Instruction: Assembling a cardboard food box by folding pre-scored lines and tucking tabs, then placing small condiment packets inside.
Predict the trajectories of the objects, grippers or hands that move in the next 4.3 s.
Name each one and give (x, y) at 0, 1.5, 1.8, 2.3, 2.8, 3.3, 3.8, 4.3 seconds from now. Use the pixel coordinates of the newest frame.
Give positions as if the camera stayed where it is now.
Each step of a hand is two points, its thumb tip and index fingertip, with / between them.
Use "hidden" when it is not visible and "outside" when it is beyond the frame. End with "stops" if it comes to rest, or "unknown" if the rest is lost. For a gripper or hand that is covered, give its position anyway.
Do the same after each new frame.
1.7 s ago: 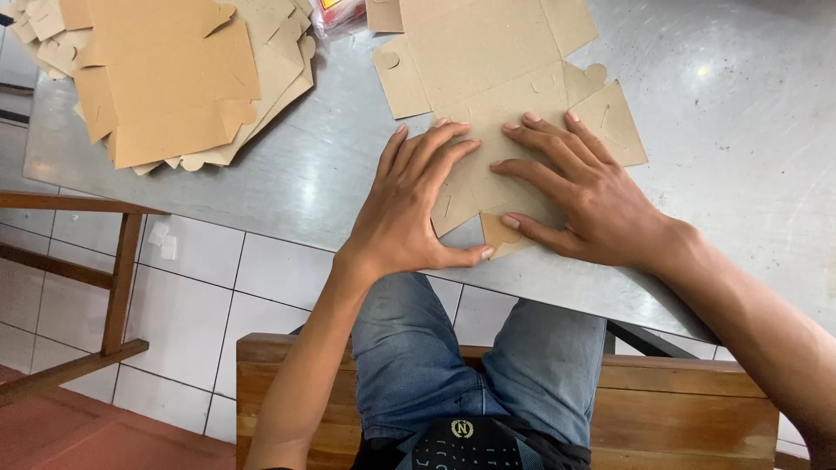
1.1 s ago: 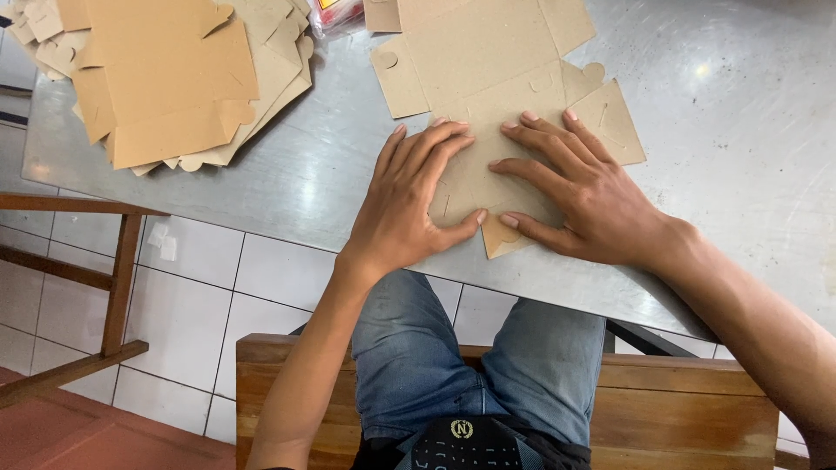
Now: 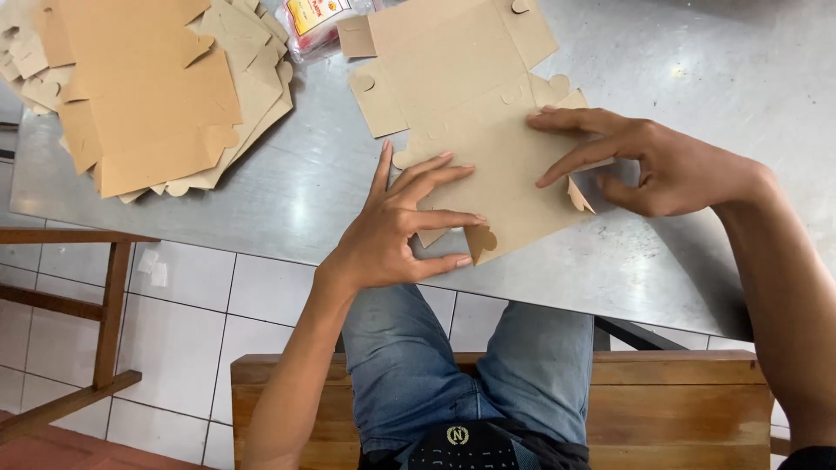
brown die-cut cardboard food box blank: (473, 123) (482, 111) (484, 113) (482, 110) (478, 105) stops
left hand: (468, 261)/(485, 226) (436, 233)/(455, 219) (460, 228)/(477, 200) (512, 196)/(495, 190) (513, 186)/(471, 188) (515, 184)/(474, 187) (513, 183)/(476, 185) (511, 183)/(481, 188)
right hand: (606, 180)/(545, 186) (558, 152)/(584, 156) (562, 146)/(553, 137) (558, 159)/(548, 114) (562, 173)/(555, 87) (550, 129)/(553, 90) (561, 170)/(554, 91) (560, 175)/(553, 99)

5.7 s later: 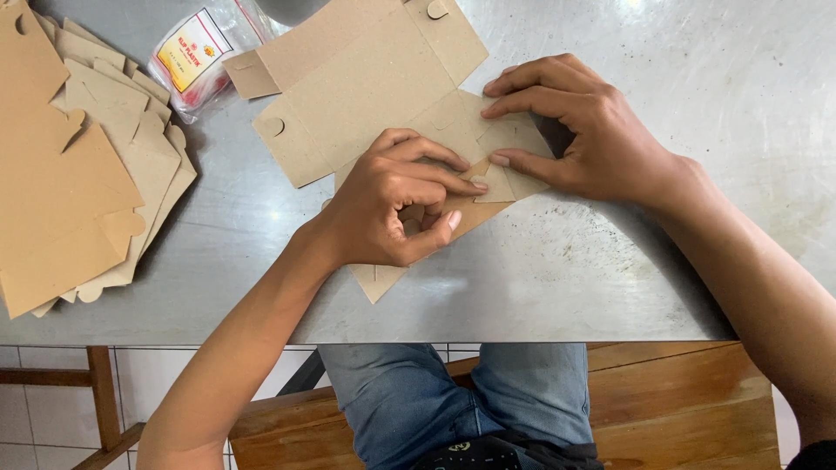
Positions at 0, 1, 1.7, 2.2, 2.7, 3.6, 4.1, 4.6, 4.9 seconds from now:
left hand: (454, 216)/(475, 205) (455, 216)/(453, 221) (456, 217)/(478, 201) (457, 218)/(480, 200) (432, 165)/(454, 150) (395, 226)/(423, 149) (427, 259)/(430, 129) (404, 237)/(425, 127) (384, 232)/(423, 139)
right hand: (494, 158)/(485, 114) (497, 170)/(484, 108) (496, 160)/(486, 104) (509, 202)/(481, 109) (452, 195)/(456, 117) (422, 234)/(442, 111) stops

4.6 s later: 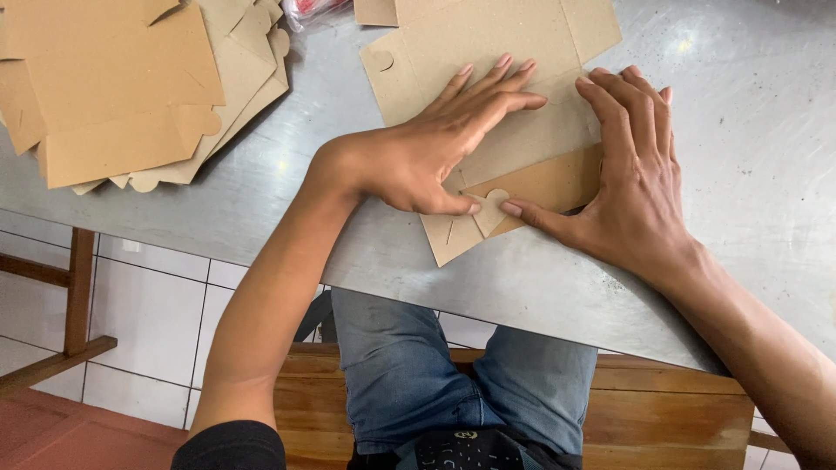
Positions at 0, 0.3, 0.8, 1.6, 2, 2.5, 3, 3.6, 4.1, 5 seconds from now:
brown die-cut cardboard food box blank: (502, 110) (503, 109) (504, 111) (501, 108) (503, 109) (499, 112) (502, 109) (501, 105) (498, 109) (518, 91)
left hand: (483, 209)/(546, 101) (466, 199)/(544, 112) (489, 227)/(548, 107) (482, 207)/(553, 104) (460, 189)/(550, 112) (491, 228)/(550, 117) (501, 240)/(554, 110) (497, 244)/(556, 112) (510, 257)/(560, 105) (374, 316)/(355, 331)
right hand: (504, 207)/(579, 83) (505, 207)/(576, 87) (506, 206)/(575, 87) (506, 207)/(577, 84) (509, 207)/(578, 89) (519, 209)/(580, 91) (527, 208)/(587, 91) (530, 203)/(583, 86) (566, 185)/(605, 91) (628, 356)/(636, 332)

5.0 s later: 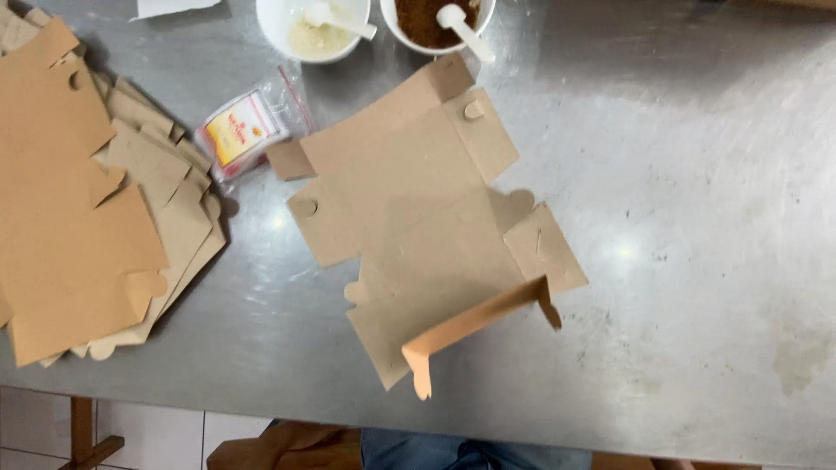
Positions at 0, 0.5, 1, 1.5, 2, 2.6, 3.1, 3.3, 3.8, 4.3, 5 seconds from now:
brown die-cut cardboard food box blank: (426, 235) (426, 235) (426, 235) (426, 235) (441, 275) (447, 282) (446, 282) (443, 282) (444, 278) (455, 290) (439, 285)
left hand: (367, 412)/(351, 427) (369, 397)/(361, 399) (352, 360)/(350, 350) outside (442, 455)/(465, 414) (556, 374)/(539, 344) (546, 375)/(549, 351) (549, 387)/(549, 355) (537, 407)/(555, 357) (558, 378)/(587, 307) (549, 339)/(560, 250)
right hand: (630, 430)/(634, 402) (651, 460)/(651, 437) (632, 443)/(633, 428) outside (571, 383)/(556, 350) (589, 335)/(555, 282) (574, 347)/(573, 314) (588, 358)/(576, 323) (582, 352)/(578, 323) (570, 403)/(581, 368) (545, 414)/(543, 360)

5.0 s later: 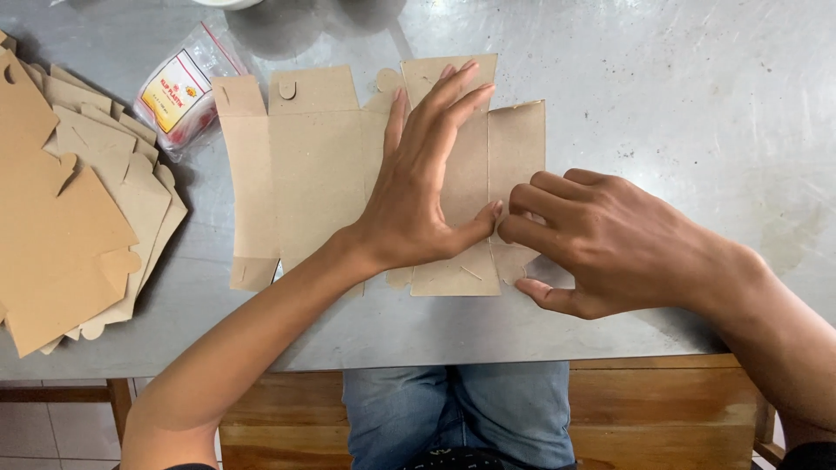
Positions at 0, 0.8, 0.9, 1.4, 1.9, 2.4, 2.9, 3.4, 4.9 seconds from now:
left hand: (503, 203)/(491, 94) (532, 311)/(549, 149) (536, 311)/(543, 139) (512, 238)/(536, 136) (515, 222)/(533, 128) (515, 217)/(528, 126) (513, 216)/(529, 129) (514, 217)/(530, 128) (473, 173)/(477, 137)
right hand: (511, 280)/(501, 227) (559, 226)/(564, 192) (555, 229)/(551, 192) (554, 232)/(530, 190) (535, 238)/(516, 175) (504, 231)/(500, 153) (520, 243)/(506, 142) (535, 243)/(515, 144) (555, 129)/(557, 101)

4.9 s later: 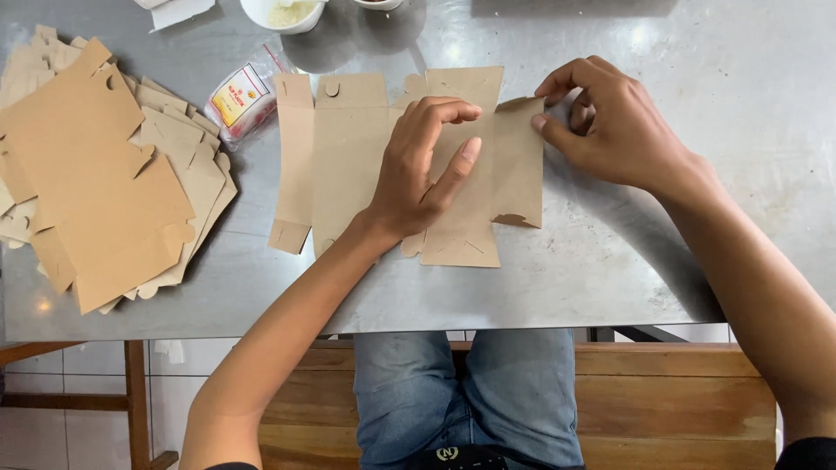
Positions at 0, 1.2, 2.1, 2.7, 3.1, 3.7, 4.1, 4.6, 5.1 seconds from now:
brown die-cut cardboard food box blank: (408, 170) (388, 143) (401, 130) (400, 131) (399, 130) (396, 129) (394, 129) (431, 141) (431, 180)
left hand: (472, 144)/(475, 118) (433, 145)/(437, 163) (462, 143)/(470, 156) (463, 148)/(475, 158) (467, 150)/(476, 160) (464, 147)/(473, 152) (474, 163)/(475, 163) (498, 225)/(506, 200) (475, 100)/(503, 44)
right hand: (542, 122)/(544, 100) (521, 123)/(517, 108) (502, 148)/(504, 137) (496, 158)/(503, 147) (489, 159)/(507, 145) (489, 156)/(508, 71) (519, 147)/(518, 60) (567, 99)/(541, 54) (553, 108)/(544, 99)

